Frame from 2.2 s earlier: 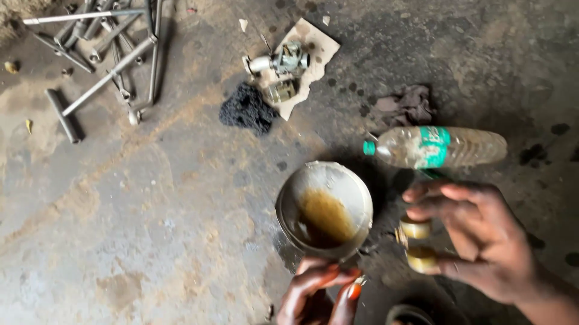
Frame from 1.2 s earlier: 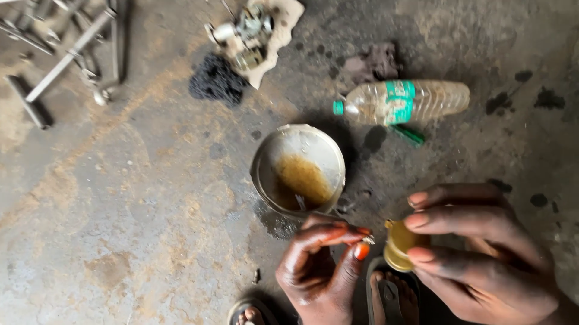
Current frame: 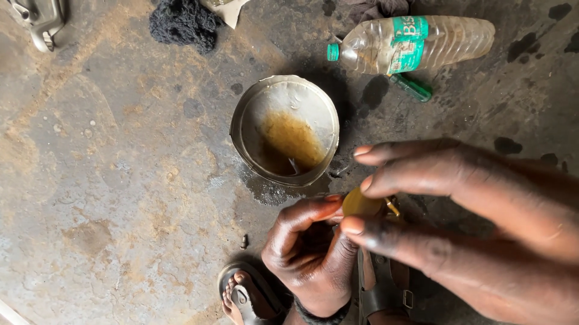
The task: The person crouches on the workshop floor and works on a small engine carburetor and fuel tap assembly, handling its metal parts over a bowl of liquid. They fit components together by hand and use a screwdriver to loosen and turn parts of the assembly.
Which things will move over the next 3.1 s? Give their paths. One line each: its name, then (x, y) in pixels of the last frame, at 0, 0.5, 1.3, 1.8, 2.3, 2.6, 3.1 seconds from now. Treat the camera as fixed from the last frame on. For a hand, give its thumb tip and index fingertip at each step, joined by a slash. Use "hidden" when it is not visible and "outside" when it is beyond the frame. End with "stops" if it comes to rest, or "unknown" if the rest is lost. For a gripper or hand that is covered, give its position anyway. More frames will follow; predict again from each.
yellow twin carburetor float: (365, 207) (373, 238) (423, 264) (430, 265) stops
left hand: (357, 219)/(329, 202) (361, 231)/(331, 211) (404, 257)/(372, 254) (411, 254)/(385, 255) (410, 253)/(384, 253) (411, 253)/(386, 253) (406, 248)/(372, 259)
right hand: (370, 253)/(348, 232) (378, 267)/(355, 207) (440, 298)/(420, 226) (440, 298)/(426, 223) (446, 289)/(432, 217) (448, 293)/(431, 222) (452, 294)/(442, 216)

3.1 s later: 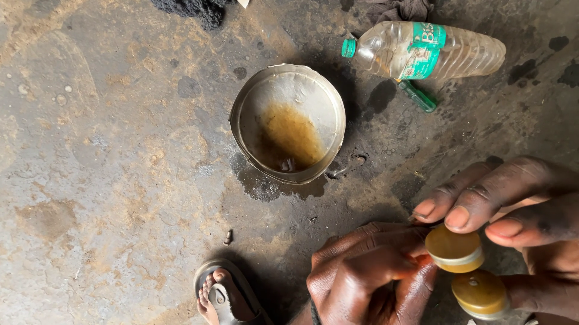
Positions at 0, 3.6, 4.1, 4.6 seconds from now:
yellow twin carburetor float: (468, 272) outside outside outside
right hand: (482, 302)/(500, 223) outside outside outside

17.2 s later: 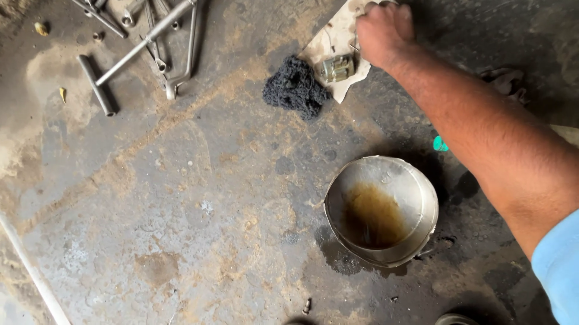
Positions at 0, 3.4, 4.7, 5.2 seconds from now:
right hand: (373, 46)/(371, 36) outside outside outside

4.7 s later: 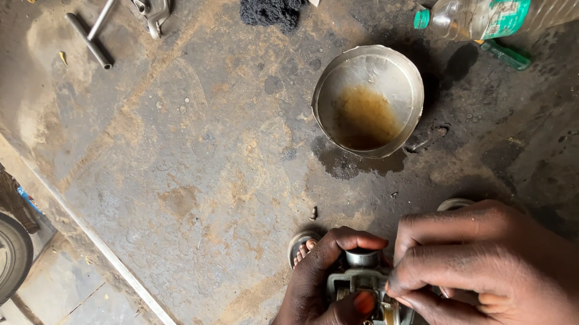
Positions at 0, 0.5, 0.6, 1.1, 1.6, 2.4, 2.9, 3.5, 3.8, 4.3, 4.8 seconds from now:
yellow twin carburetor float: (374, 310) (370, 314) (368, 319) (377, 323) (388, 319) (381, 312) (379, 310) (381, 314) (384, 319) (384, 324) (377, 323)
metal carburetor body: (366, 291) (366, 298) (364, 303) (375, 311) (380, 306) (376, 301) (375, 298) (377, 301) (376, 305) stops
thin metal float hinge pin: hidden hidden hidden (400, 313) (408, 302) (400, 295) (406, 292) (403, 295) (404, 302) (407, 316) hidden
left hand: (374, 291)/(375, 247) (387, 302)/(383, 246) (389, 312)/(383, 246) (403, 313)/(396, 258) (403, 312)/(392, 253) (391, 304)/(387, 253) (398, 310)/(388, 249) (336, 255)/(380, 253) (354, 264)/(382, 261) (361, 270)/(386, 269) (396, 305)/(388, 266)
right hand: (403, 305)/(411, 297) (404, 313)/(404, 301) (405, 313)/(405, 303) (417, 322)/(417, 307) (419, 321)/(424, 304) (419, 305)/(413, 289) (425, 302)/(428, 290) (416, 308)/(430, 293) (419, 316)/(430, 303) (415, 323)/(431, 311) (417, 318)/(423, 307)

